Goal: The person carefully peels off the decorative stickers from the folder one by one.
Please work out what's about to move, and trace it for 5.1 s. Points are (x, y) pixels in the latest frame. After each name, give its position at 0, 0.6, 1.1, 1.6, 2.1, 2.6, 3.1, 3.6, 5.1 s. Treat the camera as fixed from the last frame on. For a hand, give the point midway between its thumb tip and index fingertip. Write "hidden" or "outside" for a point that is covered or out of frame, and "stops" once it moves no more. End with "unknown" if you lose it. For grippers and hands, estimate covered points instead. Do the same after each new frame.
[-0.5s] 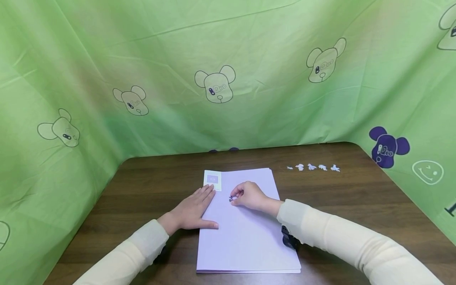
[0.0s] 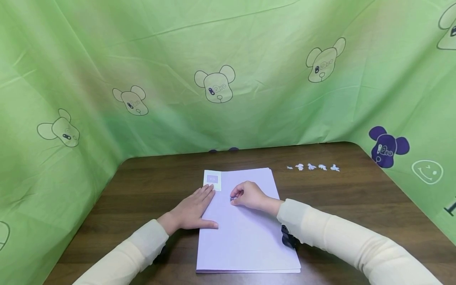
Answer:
small purple cartoon sticker: (233, 199) (233, 197) (233, 196) (235, 194) (239, 193) (250, 190) (270, 184) (299, 174) (348, 166)
right hand: (244, 200) (243, 197) (245, 195) (246, 193) (250, 191) (261, 187) (282, 179) (311, 172) (363, 165)

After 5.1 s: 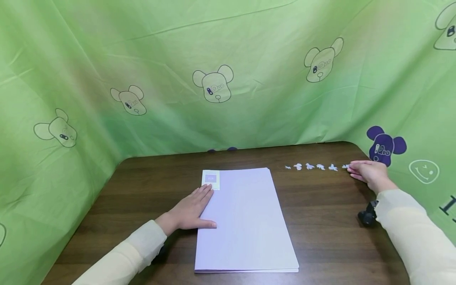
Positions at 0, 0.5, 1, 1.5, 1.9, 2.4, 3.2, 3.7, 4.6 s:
right hand: (360, 165) (360, 165) (360, 166) (360, 166) (361, 165) (343, 161) (287, 180) (270, 203) (251, 226)

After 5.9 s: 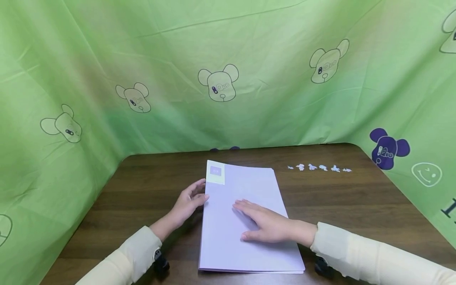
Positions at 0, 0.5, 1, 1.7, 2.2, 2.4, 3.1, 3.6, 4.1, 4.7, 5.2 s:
lavender folder: (247, 215) (246, 214) (245, 210) (249, 205) (250, 195) (251, 194) (241, 197) (244, 203) (249, 200) (245, 203) (245, 209)
left hand: (219, 188) (218, 184) (222, 177) (235, 165) (250, 160) (254, 161) (264, 174) (242, 182) (221, 184) (215, 187) (217, 190)
right hand: (249, 220) (238, 204) (233, 193) (242, 174) (257, 159) (262, 156) (276, 160) (288, 163) (298, 167) (296, 178) (294, 187)

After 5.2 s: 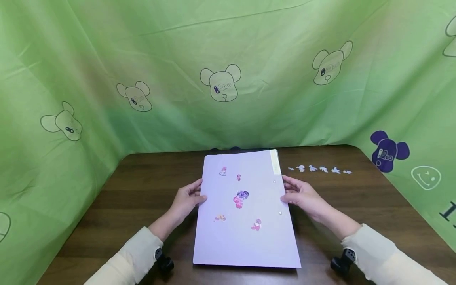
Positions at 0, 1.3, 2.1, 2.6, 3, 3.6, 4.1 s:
left hand: (217, 187) (222, 197) (223, 198) (223, 199) (224, 197) (229, 198) unknown
right hand: (293, 186) (291, 195) (291, 197) (291, 196) (291, 189) (277, 198) (269, 218)

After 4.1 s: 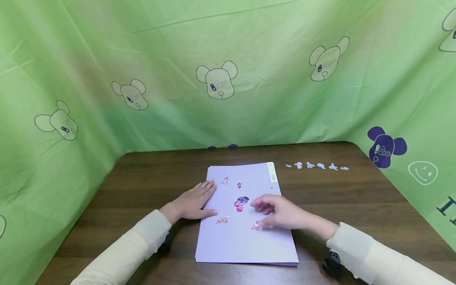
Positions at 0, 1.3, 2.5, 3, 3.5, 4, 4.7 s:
right hand: (267, 216) (269, 227) (270, 227) (270, 227) (271, 227) (270, 223) (269, 218)

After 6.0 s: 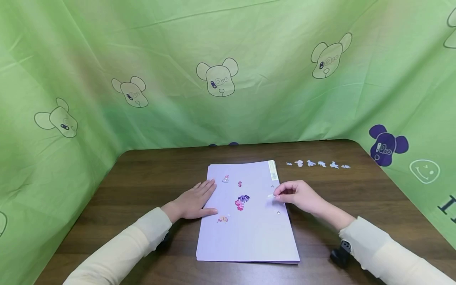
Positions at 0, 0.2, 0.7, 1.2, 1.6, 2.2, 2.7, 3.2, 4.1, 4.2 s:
pink cartoon sticker: (271, 198) (274, 194) (288, 182) (293, 175) (293, 175) (292, 176) (290, 176) (290, 177) (289, 177) hidden
right hand: (287, 198) (290, 193) (303, 181) (307, 176) (307, 175) (306, 177) (305, 179) (305, 179) (299, 174) (296, 173)

